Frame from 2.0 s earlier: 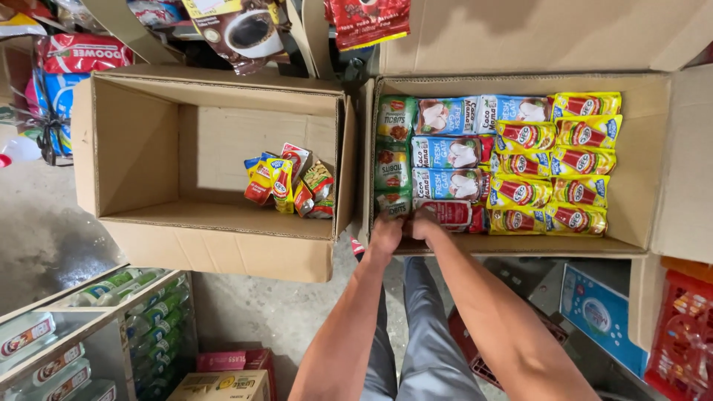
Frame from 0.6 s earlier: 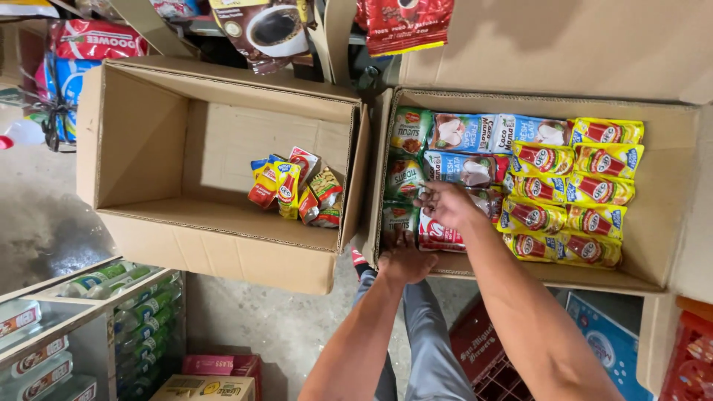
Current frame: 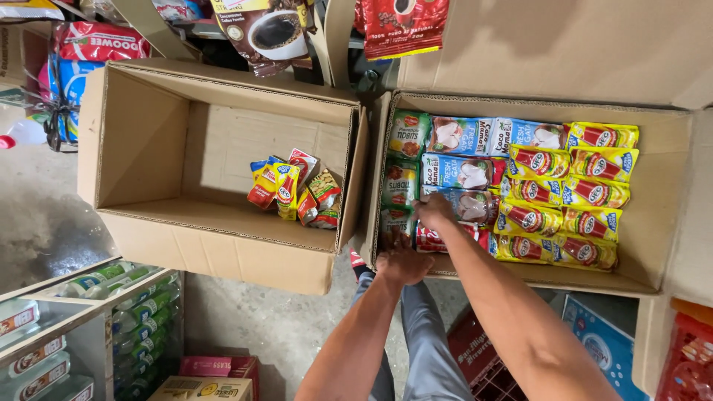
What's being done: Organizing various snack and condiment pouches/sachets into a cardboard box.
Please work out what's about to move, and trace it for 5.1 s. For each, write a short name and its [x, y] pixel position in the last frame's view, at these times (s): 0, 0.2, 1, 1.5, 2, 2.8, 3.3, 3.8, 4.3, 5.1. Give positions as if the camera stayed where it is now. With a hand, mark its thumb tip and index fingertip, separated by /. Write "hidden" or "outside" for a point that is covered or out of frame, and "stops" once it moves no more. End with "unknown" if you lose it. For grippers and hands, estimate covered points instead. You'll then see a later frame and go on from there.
green Del Monte Original sauce pouch: hidden hidden outside outside outside outside [455, 235] [395, 226] [393, 229] [384, 228]
left hand: [433, 257]/[408, 233] [423, 255]/[408, 247] outside/[711, 79] outside outside outside [455, 262]/[454, 263] [404, 254]/[398, 242] [429, 260]/[419, 252] [347, 238]/[350, 237]
right hand: [412, 201]/[414, 209] [417, 205]/[416, 209] outside outside outside outside [465, 232]/[470, 214] [406, 228]/[416, 214] [413, 226]/[417, 224] [372, 216]/[372, 218]

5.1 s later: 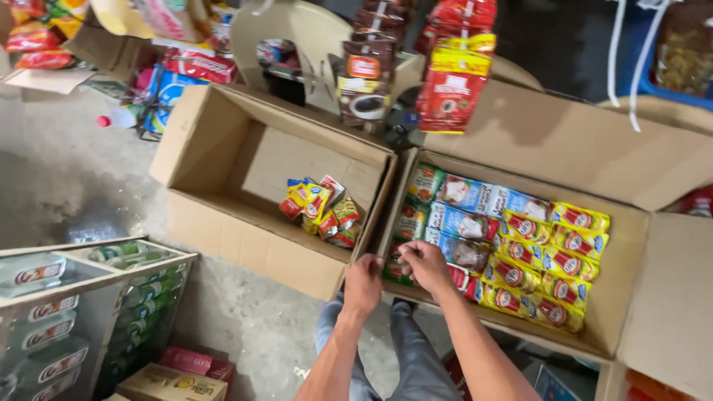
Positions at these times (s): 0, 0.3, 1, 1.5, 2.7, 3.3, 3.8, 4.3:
yellow Mang Tomas sauce pouch: [294, 200] [294, 200] [294, 200] [337, 210] [566, 320] [560, 339] [373, 229] [281, 193]
left hand: [381, 262]/[382, 262] [301, 205]/[306, 220] [319, 207]/[293, 199] [309, 201]/[306, 205] [620, 315]/[624, 315] [583, 352]/[582, 335] [368, 234]/[374, 220] [273, 184]/[274, 179]
right hand: [402, 249]/[400, 251] [339, 216]/[338, 218] [334, 209]/[328, 215] [324, 220]/[335, 202] [570, 364]/[560, 344] [573, 389]/[573, 372] [375, 255]/[372, 241] [319, 209]/[322, 207]

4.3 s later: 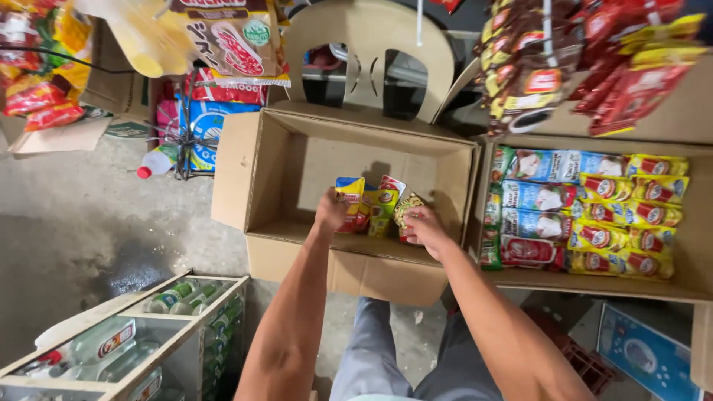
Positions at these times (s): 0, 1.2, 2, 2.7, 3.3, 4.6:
yellow-green UFC gravy pouch: [382, 211] [424, 221] outside outside outside [654, 150]
green and red patterned sauce pouch: [409, 214] hidden [450, 218] stops
left hand: [346, 199]/[344, 193] [430, 227]/[428, 209] [662, 323]/[668, 316] outside/[711, 272] [712, 296]/[688, 279] [598, 173]/[588, 158]
right hand: [406, 218]/[405, 213] [430, 220]/[418, 209] outside outside outside/[707, 272] [650, 177]/[656, 153]

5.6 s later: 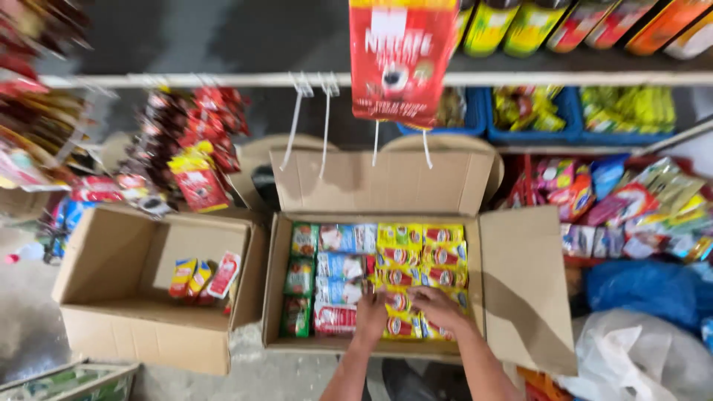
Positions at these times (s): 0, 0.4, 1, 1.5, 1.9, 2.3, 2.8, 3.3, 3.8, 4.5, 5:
bunch of red Nescafe Classic sachets: [399, 58] [399, 58] outside outside outside [335, 10] outside stops
left hand: [383, 288]/[382, 282] [363, 260]/[367, 270] outside outside [214, 15]/outside [225, 42]/outside [198, 218]/[182, 193] [269, 333]/[267, 286] [166, 328]/[223, 298] outside outside
right hand: [409, 298]/[409, 293] [425, 230]/[413, 225] outside outside outside outside [361, 170]/[355, 174] [284, 265]/[240, 259] outside/[110, 373] outside outside

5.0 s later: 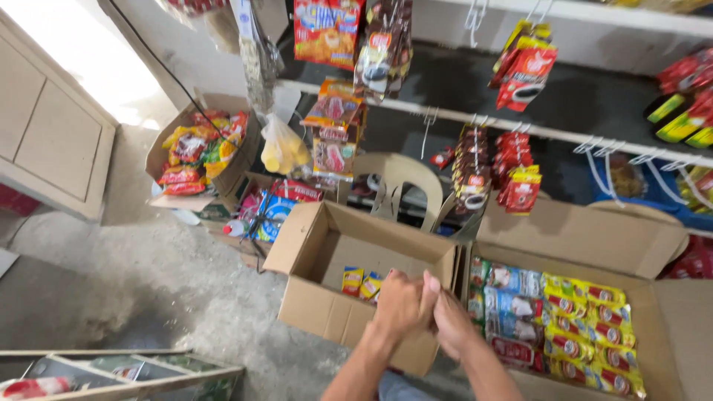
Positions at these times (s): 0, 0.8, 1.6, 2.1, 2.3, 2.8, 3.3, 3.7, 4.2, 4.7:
red and white sauce pouches: [401, 292] [401, 292] [401, 292] [405, 299] [399, 297] [420, 298] [537, 357] [600, 373] [616, 357] [616, 334]
left hand: [435, 280]/[425, 300] [359, 248]/[354, 256] [379, 291]/[374, 283] [396, 304]/[397, 307] [398, 303]/[395, 306] [420, 271]/[426, 271] [517, 325]/[522, 329] [578, 354]/[580, 353] [601, 343]/[597, 334] [623, 308]/[618, 305]
right hand: [433, 278]/[412, 289] [428, 255]/[428, 272] [405, 307]/[408, 301] [397, 297]/[390, 303] [395, 290]/[393, 294] [424, 293]/[420, 288] [564, 377]/[568, 367] [648, 388]/[640, 376] [665, 356]/[662, 344] [635, 347]/[629, 341]

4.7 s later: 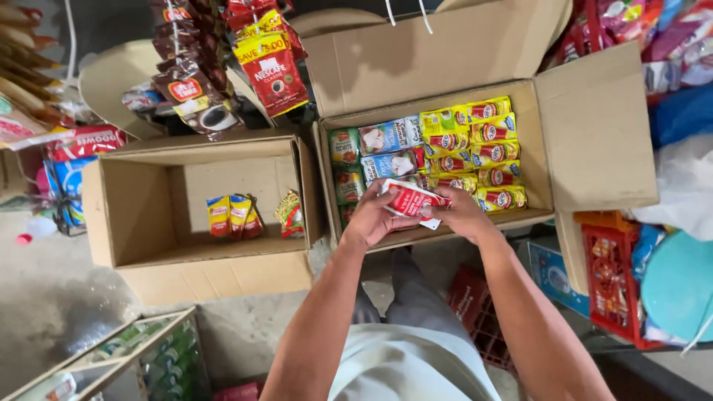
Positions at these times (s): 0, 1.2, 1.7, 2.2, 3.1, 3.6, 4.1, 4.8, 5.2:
red and white sauce pouches: [411, 203] [392, 211] [388, 206] [386, 200] [387, 202] [395, 184] [384, 202] [384, 199] [390, 190]
left hand: [396, 188]/[398, 180] [370, 235]/[365, 234] [373, 228]/[363, 229] [371, 224]/[361, 224] [373, 229]/[364, 225] [373, 204]/[372, 207] [347, 220]/[350, 213] [375, 236]/[371, 232] [375, 223]/[373, 223]
right hand: [425, 212]/[425, 202] [418, 225]/[413, 220] [402, 202]/[409, 206] [402, 200]/[411, 201] [407, 216]/[411, 213] [412, 200]/[409, 193] [392, 212]/[386, 209] [403, 205]/[406, 203] [409, 198]/[411, 199]

